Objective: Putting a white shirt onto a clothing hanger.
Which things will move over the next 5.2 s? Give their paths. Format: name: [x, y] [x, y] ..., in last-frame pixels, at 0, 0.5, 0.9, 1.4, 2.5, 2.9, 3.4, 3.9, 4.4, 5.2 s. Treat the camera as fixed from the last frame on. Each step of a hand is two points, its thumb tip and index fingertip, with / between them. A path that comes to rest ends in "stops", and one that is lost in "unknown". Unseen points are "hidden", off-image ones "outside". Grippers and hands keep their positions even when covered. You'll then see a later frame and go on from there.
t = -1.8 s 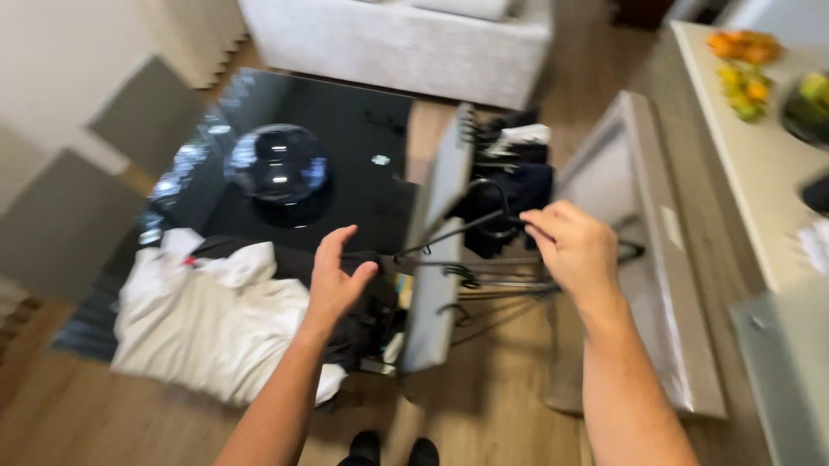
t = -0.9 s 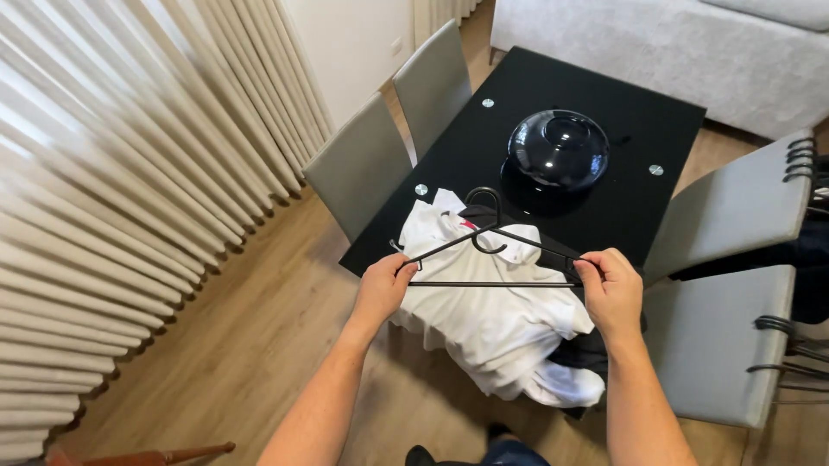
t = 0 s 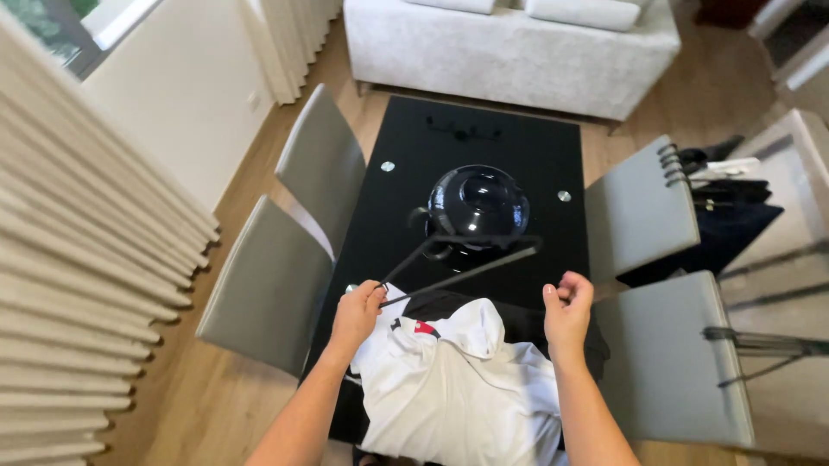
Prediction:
black plastic clothes hanger: [447, 258] [424, 265] [437, 302] [463, 340] [438, 340] [433, 321] [429, 329] [440, 328] stops
white polo shirt: [456, 388] [470, 371] [458, 370] [463, 386] [460, 393] [456, 387] [452, 392] [454, 393] [456, 405] [454, 400]
left hand: [381, 290]/[384, 291] [355, 280]/[353, 279] [383, 292]/[380, 292] [433, 348]/[428, 354] [412, 354]/[403, 340] [426, 364]/[426, 330] [431, 367]/[428, 362] [422, 376]/[421, 361] [451, 354]/[443, 355] [446, 366]/[443, 360]
right hand: [540, 290]/[547, 284] [480, 311]/[480, 318] [495, 309]/[492, 312] [481, 344]/[486, 318] [466, 336]/[461, 334] [449, 347]/[458, 353] [438, 349]/[440, 356] [468, 341]/[467, 345] [452, 348]/[462, 347] [453, 357]/[458, 358]

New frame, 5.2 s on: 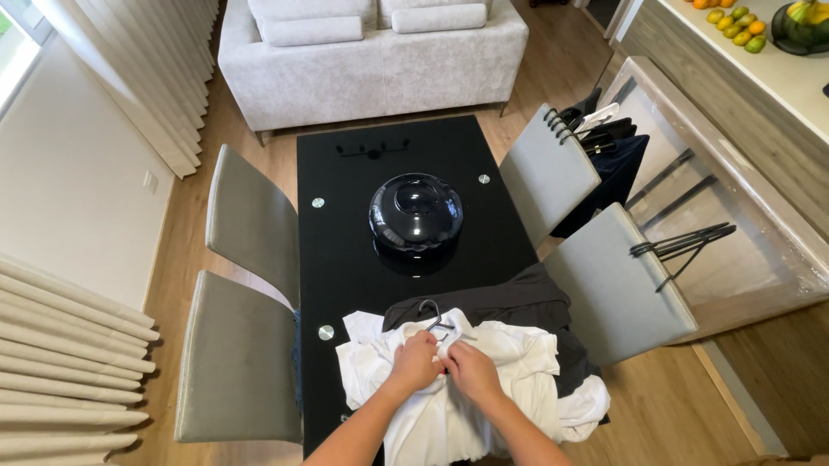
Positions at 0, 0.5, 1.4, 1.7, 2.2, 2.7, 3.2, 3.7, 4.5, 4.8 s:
left hand: [443, 364]/[439, 358] [448, 350]/[443, 344] [448, 353]/[444, 347] [452, 355]/[447, 347] [447, 349]/[441, 343] [449, 358]/[446, 349] [453, 370]/[451, 355] [448, 358]/[449, 349] [448, 362]/[444, 359] [444, 347]/[441, 340]

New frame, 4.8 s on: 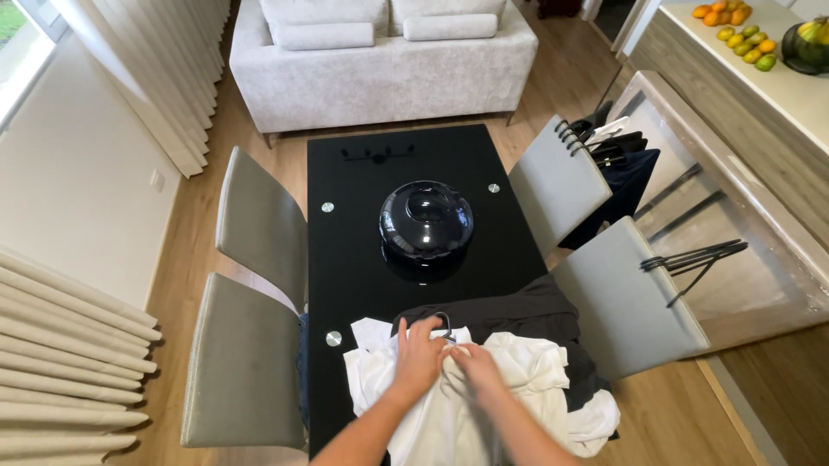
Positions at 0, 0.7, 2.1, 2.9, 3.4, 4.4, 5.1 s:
left hand: [447, 353]/[444, 346] [456, 374]/[455, 363] [443, 358]/[438, 350] [421, 337]/[419, 339] [454, 348]/[447, 343] [451, 358]/[450, 357] [459, 362]/[458, 359]
right hand: [449, 357]/[444, 354] [459, 364]/[453, 365] [473, 357]/[482, 354] [484, 344]/[479, 345] [460, 349]/[451, 353] [462, 356]/[453, 362] [465, 361]/[462, 366]

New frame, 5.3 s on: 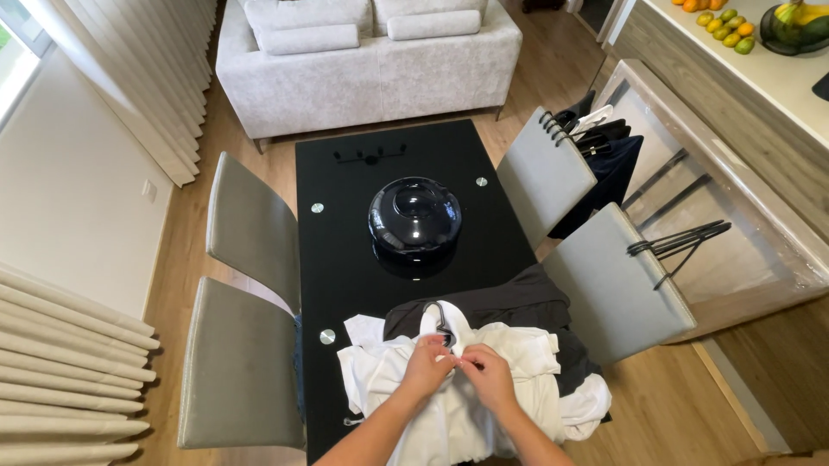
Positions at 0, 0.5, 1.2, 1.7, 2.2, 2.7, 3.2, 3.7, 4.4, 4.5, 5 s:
left hand: [454, 361]/[453, 361] [458, 358]/[451, 353] [453, 360]/[449, 355] [455, 351]/[449, 345] [455, 355]/[450, 352] [461, 368]/[455, 364] [458, 353]/[452, 355] [457, 357]/[452, 358] [460, 378]/[453, 370] [462, 375]/[452, 368] [451, 365]/[451, 361]

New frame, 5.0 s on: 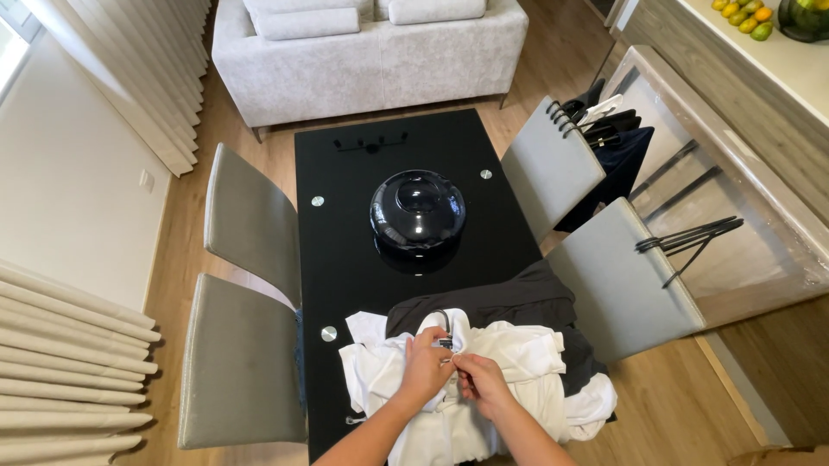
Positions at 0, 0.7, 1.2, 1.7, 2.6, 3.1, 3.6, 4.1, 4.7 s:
left hand: [453, 364]/[453, 360] [455, 364]/[453, 358] [452, 356]/[452, 356] [452, 355]/[447, 361] [448, 348]/[447, 353] [450, 358]/[445, 356] [438, 340]/[444, 330] [451, 354]/[445, 348] [450, 344]/[447, 336]
right hand: [457, 357]/[456, 366] [458, 355]/[459, 364] [458, 354]/[458, 360] [451, 361]/[459, 361] [456, 349]/[456, 347] [454, 362]/[449, 341] [454, 336]/[445, 337] [459, 341]/[447, 340] [455, 340]/[459, 344]

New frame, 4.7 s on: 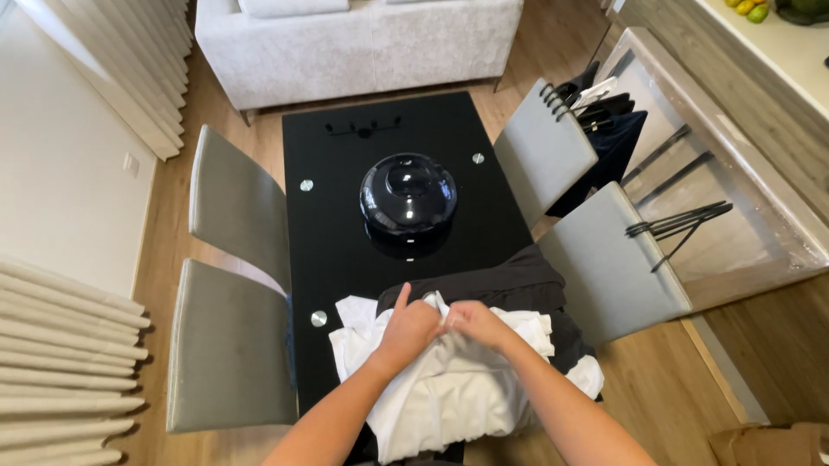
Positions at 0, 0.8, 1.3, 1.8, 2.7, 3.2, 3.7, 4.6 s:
black plastic clothes hanger: hidden hidden [439, 233] [441, 312] [451, 454] [405, 440] [413, 444] outside
white polo shirt: [446, 379] [439, 376] [438, 343] [448, 422] outside outside outside outside
left hand: [441, 329]/[437, 322] [434, 339]/[432, 331] [451, 329]/[451, 316] [379, 338]/[375, 331] outside outside outside outside
right hand: [446, 325]/[450, 330] [427, 322]/[432, 321] [428, 209]/[445, 216] [503, 344]/[509, 323] outside [642, 459]/[639, 455] outside outside

